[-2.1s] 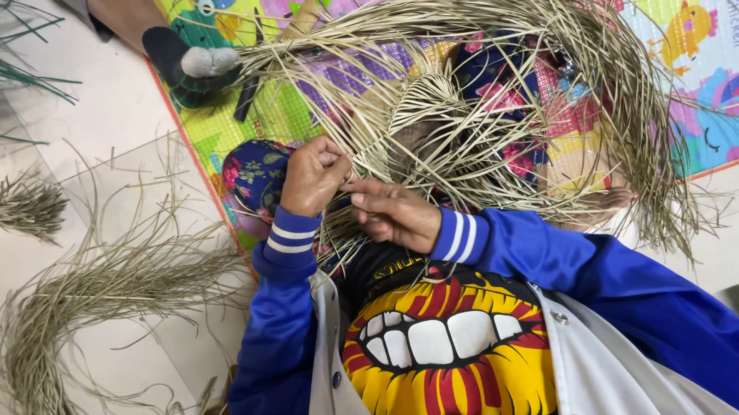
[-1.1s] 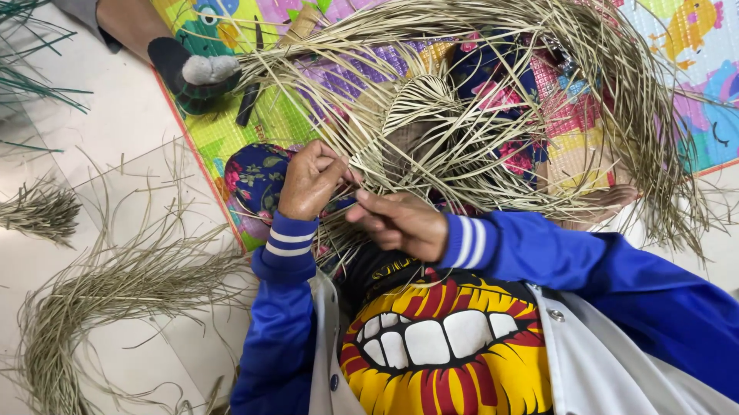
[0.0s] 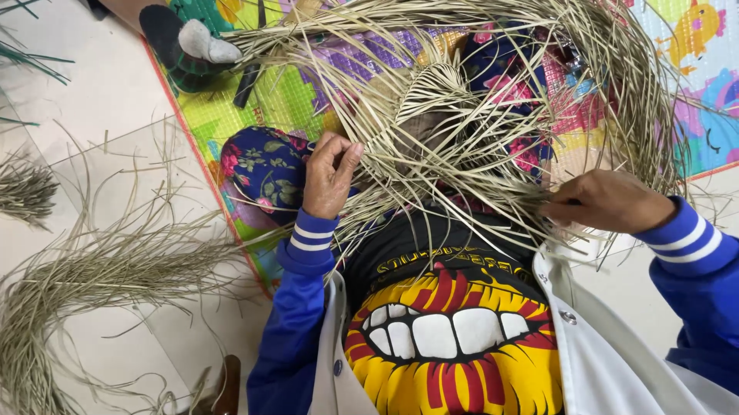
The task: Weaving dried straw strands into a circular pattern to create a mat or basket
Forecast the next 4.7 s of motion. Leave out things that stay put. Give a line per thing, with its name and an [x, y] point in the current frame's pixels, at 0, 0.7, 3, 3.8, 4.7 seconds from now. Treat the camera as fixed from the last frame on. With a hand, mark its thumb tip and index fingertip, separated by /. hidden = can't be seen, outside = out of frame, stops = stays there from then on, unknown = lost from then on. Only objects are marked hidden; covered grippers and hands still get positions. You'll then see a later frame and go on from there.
partly woven straw basket: [416, 122] [411, 126] [490, 131] [452, 135] [447, 129]
left hand: [361, 147]/[355, 162] [303, 150]/[304, 151] unknown
right hand: [548, 213]/[553, 218] [506, 155]/[505, 147] [516, 192]/[514, 189] [523, 132]/[526, 136] [533, 122]/[520, 119]

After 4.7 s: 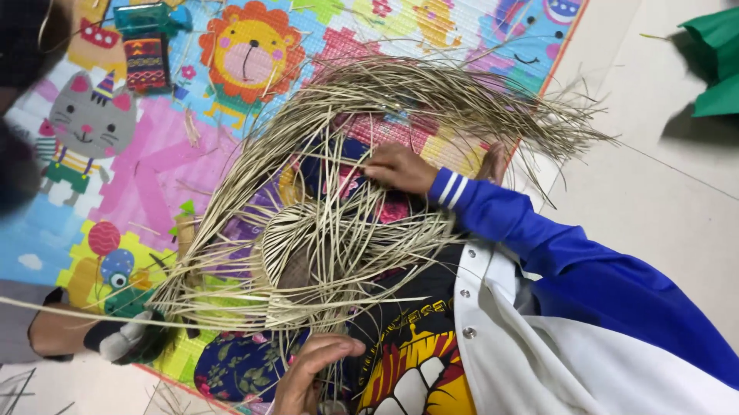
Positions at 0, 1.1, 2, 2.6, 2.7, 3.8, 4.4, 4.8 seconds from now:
partly woven straw basket: [294, 254] [277, 274] stops
long dried straw strand: hidden hidden hidden [332, 267] [314, 281] [281, 353] [306, 301] [326, 223]
left hand: [342, 392]/[354, 352] [366, 410]/[377, 355] [386, 379]/[375, 331] [333, 295]/[321, 270] [318, 297]/[318, 297] outside [315, 317]/[316, 302] [309, 334]/[321, 323]
right hand: [369, 170]/[366, 168] [415, 160]/[414, 160] [515, 132]/[532, 146] [365, 273]/[341, 268] [342, 278]/[309, 276] [450, 39]/[442, 42] [300, 303]/[308, 288] [326, 115]/[326, 111]

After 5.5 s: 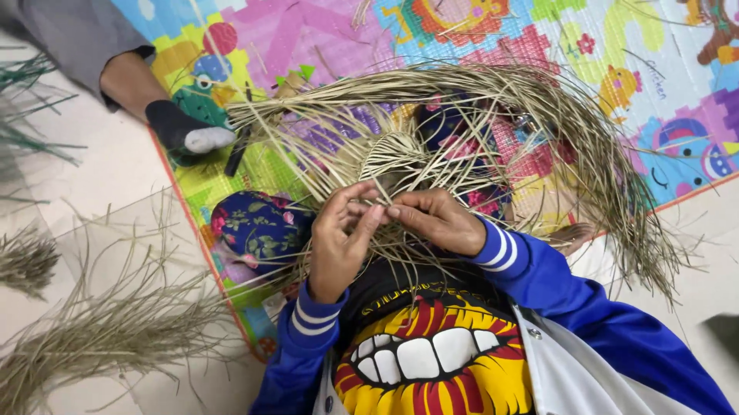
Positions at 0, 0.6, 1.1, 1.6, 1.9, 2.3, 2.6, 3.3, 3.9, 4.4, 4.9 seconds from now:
partly woven straw basket: [387, 173] [387, 173] [387, 173] [387, 173] [387, 173] [367, 190] [361, 189] [362, 187] [374, 188] [377, 185] [373, 179]
long dried straw strand: [386, 204] [390, 193] [350, 184] [363, 171] [333, 203] [342, 205] [331, 208] [296, 229] hidden hidden hidden
left hand: [378, 205]/[377, 190] [338, 193]/[348, 189] [43, 303]/[38, 300] [295, 203]/[295, 196] [313, 205]/[308, 198] [321, 215]/[316, 214] [289, 234]/[289, 224] [225, 284]/[220, 271] [354, 192]/[349, 190] [361, 189]/[351, 196] [364, 187]/[352, 192]
right hand: [393, 210]/[398, 233] [430, 193]/[420, 198] unknown

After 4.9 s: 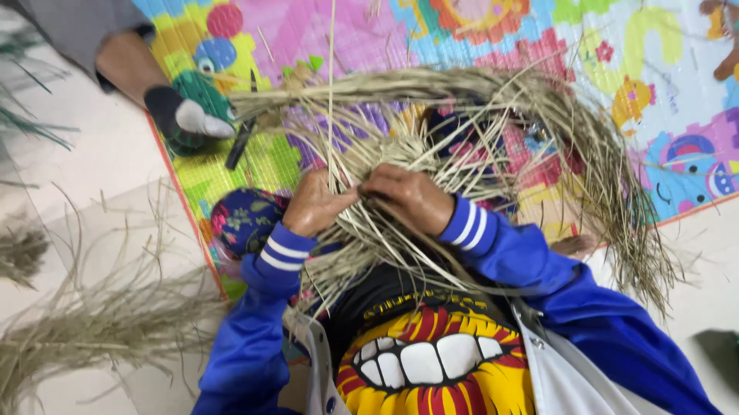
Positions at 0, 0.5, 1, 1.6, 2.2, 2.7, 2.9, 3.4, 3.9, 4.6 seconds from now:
partly woven straw basket: [375, 182] [387, 188] [383, 190] [378, 187] [380, 189] [367, 188] [374, 189] [381, 186] [414, 181] [428, 172]
left hand: [366, 189]/[353, 194] [369, 190]/[351, 198] [368, 192]/[357, 198] [366, 183]/[352, 193] [365, 182]/[360, 180] [364, 179]/[360, 184] [365, 177]/[358, 186] [370, 177]/[353, 178] [365, 184]/[356, 185] [357, 187]/[348, 188]
right hand: [370, 197]/[363, 185] [368, 188]/[367, 176] [367, 189]/[372, 177] [373, 199]/[373, 197] [368, 148]/[368, 140] [376, 197]/[382, 195] [380, 203]/[382, 193] [387, 205]/[389, 199] [555, 144]/[557, 136] [598, 156]/[597, 138]

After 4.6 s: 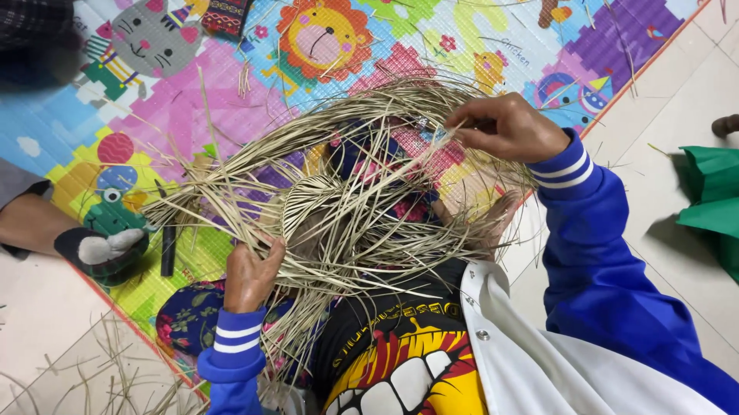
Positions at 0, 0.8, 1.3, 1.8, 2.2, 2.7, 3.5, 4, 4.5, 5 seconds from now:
partly woven straw basket: [306, 225] [319, 227] [318, 219] [303, 232] [303, 230] [298, 231] [296, 231] stops
left hand: [277, 247]/[272, 251] [286, 233]/[285, 246] [295, 229]/[291, 233] [278, 239]/[277, 240] [281, 247]/[274, 232] [269, 250]/[267, 263] [273, 251]/[275, 253] [274, 260]/[274, 255] [274, 255]/[275, 258] [270, 249]/[271, 253]
right hand: [461, 138]/[454, 122] [471, 111]/[465, 105] unknown

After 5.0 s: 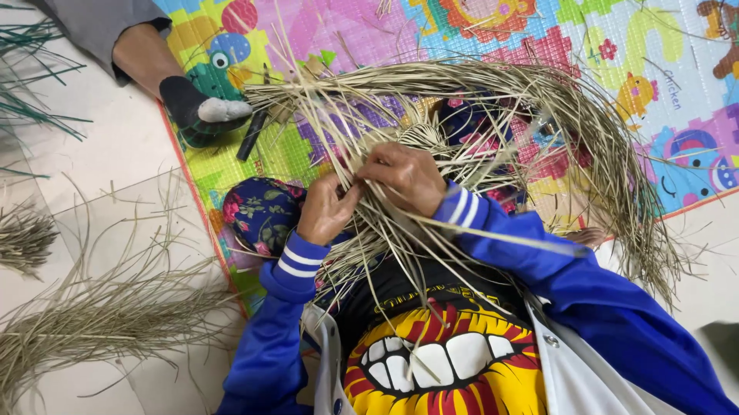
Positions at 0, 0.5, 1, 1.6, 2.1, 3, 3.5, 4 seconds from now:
left hand: [365, 178]/[361, 183] [367, 180]/[365, 172] [368, 179]/[364, 183] [372, 178]/[360, 195] [382, 177]/[348, 197] [354, 195]/[348, 202] [346, 192]/[347, 201] [349, 198]/[347, 200]
right hand: [364, 175]/[365, 174] [368, 185]/[370, 172] [365, 167]/[367, 159] [385, 184]/[378, 183] [375, 195]/[379, 190] [386, 234]/[382, 235] [393, 229]/[382, 217] [381, 187]/[365, 181]

